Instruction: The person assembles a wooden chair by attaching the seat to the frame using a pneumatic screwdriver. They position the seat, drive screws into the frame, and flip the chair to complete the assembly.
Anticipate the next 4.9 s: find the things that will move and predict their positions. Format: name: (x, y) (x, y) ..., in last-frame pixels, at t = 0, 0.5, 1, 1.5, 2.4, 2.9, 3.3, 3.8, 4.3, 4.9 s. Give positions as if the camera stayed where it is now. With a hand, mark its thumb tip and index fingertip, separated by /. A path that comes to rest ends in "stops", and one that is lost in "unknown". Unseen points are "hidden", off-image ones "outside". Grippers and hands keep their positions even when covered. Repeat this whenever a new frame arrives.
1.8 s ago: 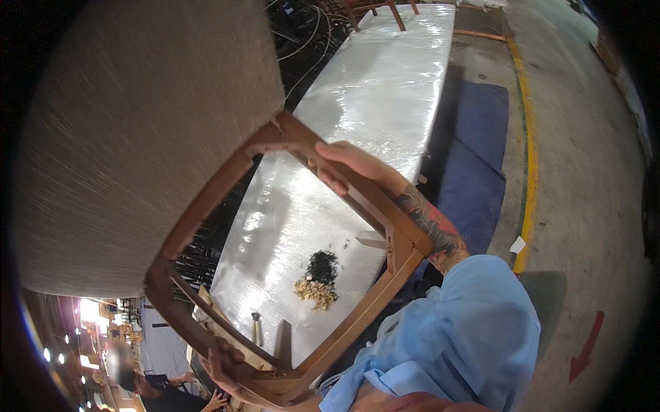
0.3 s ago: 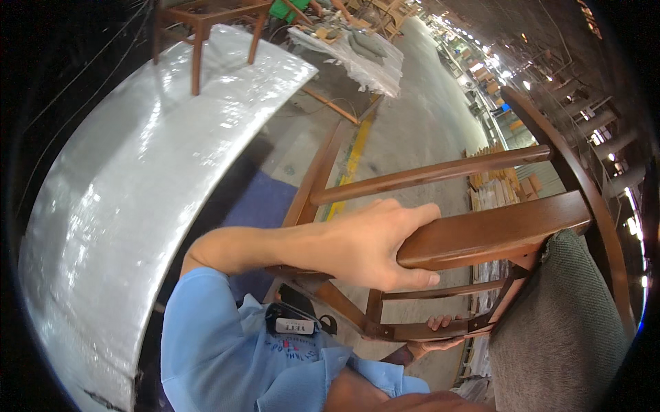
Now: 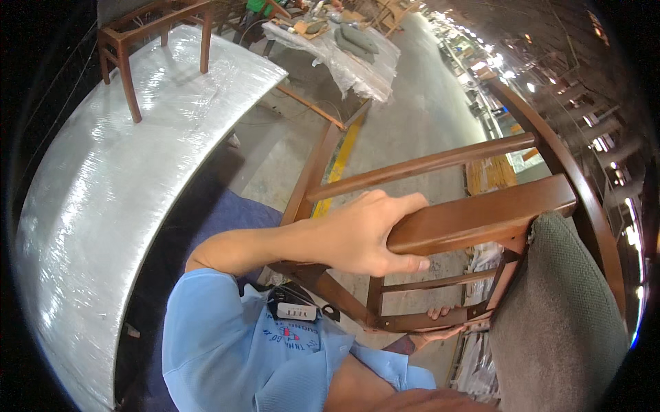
wooden chair with grey backrest: (485, 257) (434, 123) (400, 61) (370, 58) (358, 57) (357, 56) (359, 55) (364, 36) (357, 39) (357, 39)
wooden chair with grey backrest: (155, 31) (155, 31) (155, 31) (155, 31) (155, 31) (155, 31) (155, 31) (155, 31) (155, 31) (141, 34)
left hand: (422, 272)/(427, 223) (401, 83)/(392, 75) (379, 38)/(373, 40) (359, 36)/(355, 41) (355, 22)/(353, 26) (323, 26)/(321, 31) (278, 137)/(281, 142) (271, 101)/(276, 105) (242, 113)/(251, 114) (101, 61)/(92, 77)
right hand: (464, 332)/(459, 310) (464, 171)/(454, 162) (434, 79)/(427, 81) (403, 60)/(400, 65) (397, 52)/(393, 55) (392, 51)/(388, 55) (391, 56)/(388, 63) (384, 41)/(388, 44) (289, 21)/(287, 21) (171, 30)/(172, 33)

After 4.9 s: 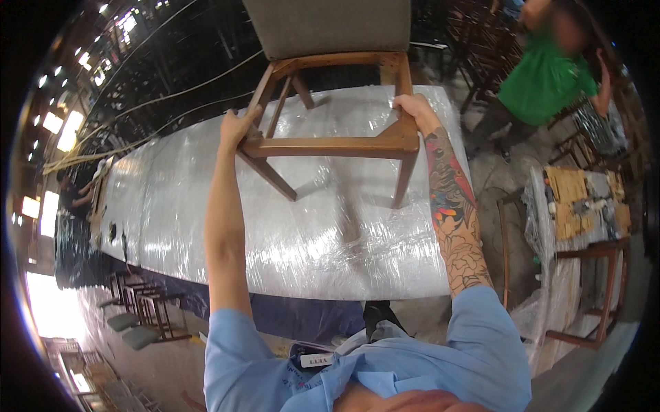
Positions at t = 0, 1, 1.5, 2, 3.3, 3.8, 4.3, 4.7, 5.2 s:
wooden chair with grey backrest: (332, 93) (105, 226) (87, 271) (79, 251) (112, 206) (113, 204) (114, 190) (110, 191) (106, 194)
small brass clip: hidden hidden hidden hidden hidden hidden (93, 211) (83, 204) (77, 197)
left hand: (255, 111)/(246, 121) (95, 297)/(90, 284) (71, 307)/(68, 304) (66, 280)/(65, 280) (120, 219)/(121, 217) (125, 221)/(126, 222) (103, 210)/(103, 209) (95, 199)/(95, 199) (90, 189)/(91, 188)
right hand: (397, 103)/(400, 106) (155, 263)/(154, 246) (98, 245)/(98, 230) (94, 234)/(95, 227) (95, 205)/(100, 205) stops

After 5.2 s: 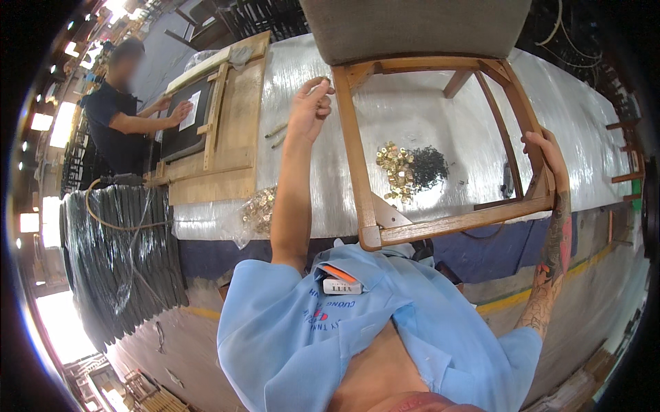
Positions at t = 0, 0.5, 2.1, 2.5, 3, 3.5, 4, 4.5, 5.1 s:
wooden chair with grey backrest: (433, 108) (430, 111) (425, 114) (409, 96) (416, 95) (432, 95) stops
small brass clip: (326, 82) (345, 63) (348, 69) (349, 68) (343, 68) (347, 62) stops
small brass clip: hidden hidden hidden hidden hidden hidden (431, 137) (527, 69) (491, 59)
small brass clip: hidden hidden hidden hidden hidden hidden hidden (449, 160) (421, 152)
left hand: (325, 83)/(325, 82) (344, 64)/(330, 72) (344, 71)/(325, 77) (326, 64)/(322, 69) (325, 63)/(319, 60) (268, 91)/(274, 82) (445, 132)/(429, 118) (438, 154)/(418, 127) (421, 149)/(414, 142)
right hand: (528, 133)/(524, 129) (527, 132)/(523, 128) (526, 135)/(522, 132) (520, 130)/(519, 125) (519, 131)/(519, 125) (517, 123)/(528, 108) (471, 163)/(459, 150) (524, 71)/(521, 67) (496, 61)/(502, 64)

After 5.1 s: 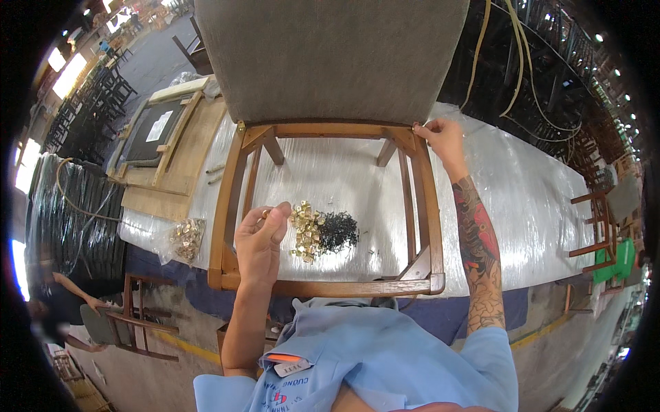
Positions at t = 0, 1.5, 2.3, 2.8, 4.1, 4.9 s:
small brass clip: (266, 213) (335, 120) stops
left hand: (275, 211)/(277, 204) (336, 256)/(330, 239) (287, 264)/(300, 268) (330, 262)/(327, 256) (327, 218)/(335, 216) (331, 221)/(337, 222)
right hand: (417, 128)/(427, 132) (336, 118)/(347, 122) (359, 110)/(365, 105) (432, 247)/(439, 254) (414, 259)/(432, 257) (411, 260)/(433, 259)

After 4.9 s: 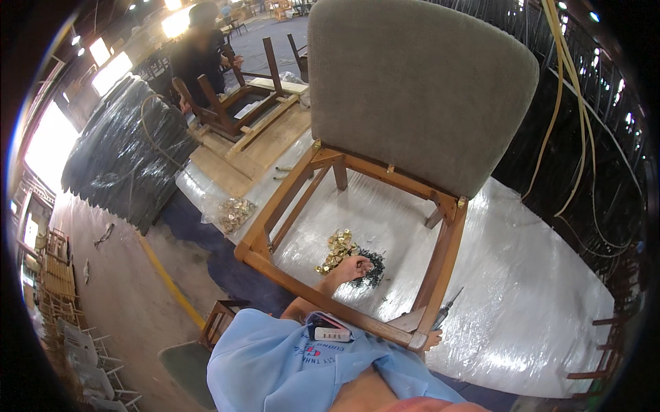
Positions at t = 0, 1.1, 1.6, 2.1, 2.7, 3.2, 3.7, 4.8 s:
pneumatic screwdriver: (441, 314) (435, 341) (490, 327) (432, 325) (269, 234) (271, 232) (258, 230) (262, 231)
handful of black screws: (364, 267) hidden (287, 303) (240, 246) (243, 200) (283, 167) hidden (293, 152)
left hand: (364, 257)/(369, 260) (354, 283)/(354, 283) (290, 304)/(293, 304) (234, 243)/(239, 243) (241, 190)/(242, 195) (285, 149)/(292, 153) (294, 135)/(293, 143) (294, 133)/(307, 145)
right hand: (419, 324)/(439, 331) (446, 328)/(444, 333) (501, 334)/(497, 311) (466, 328)/(448, 312) (291, 227)/(275, 229) (291, 232)/(276, 231) (279, 221)/(263, 222) (283, 234)/(267, 233)

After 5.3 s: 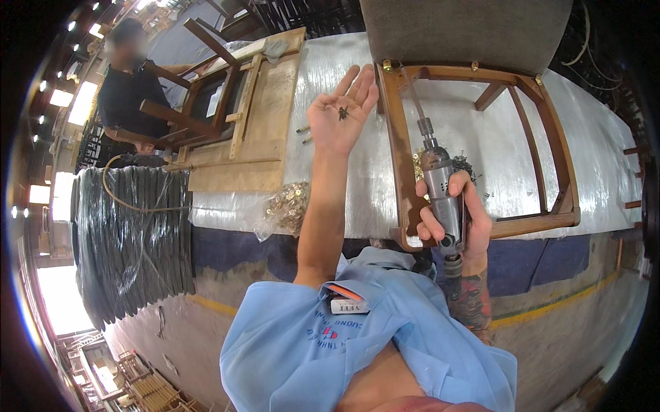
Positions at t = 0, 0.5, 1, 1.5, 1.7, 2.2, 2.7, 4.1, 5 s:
pneumatic screwdriver: (441, 191) (437, 191) (435, 192) (432, 173) (425, 160) (422, 152) (417, 146) (422, 141) (544, 192)
left hand: (339, 87)/(355, 71) (383, 74)/(378, 94) (386, 67)/(384, 87) (387, 71)/(380, 94) (388, 70)/(378, 94) (388, 71)/(379, 96) (389, 72)/(379, 101) (367, 88)/(384, 98) (444, 60)/(450, 70)
right hand: (473, 182)/(455, 189) (466, 176)/(447, 181) (464, 175)/(445, 182) (449, 151)/(431, 162) (437, 130)/(424, 144) (430, 118)/(418, 133) (424, 114)/(414, 132) (421, 104)/(410, 121) (549, 178)/(537, 187)

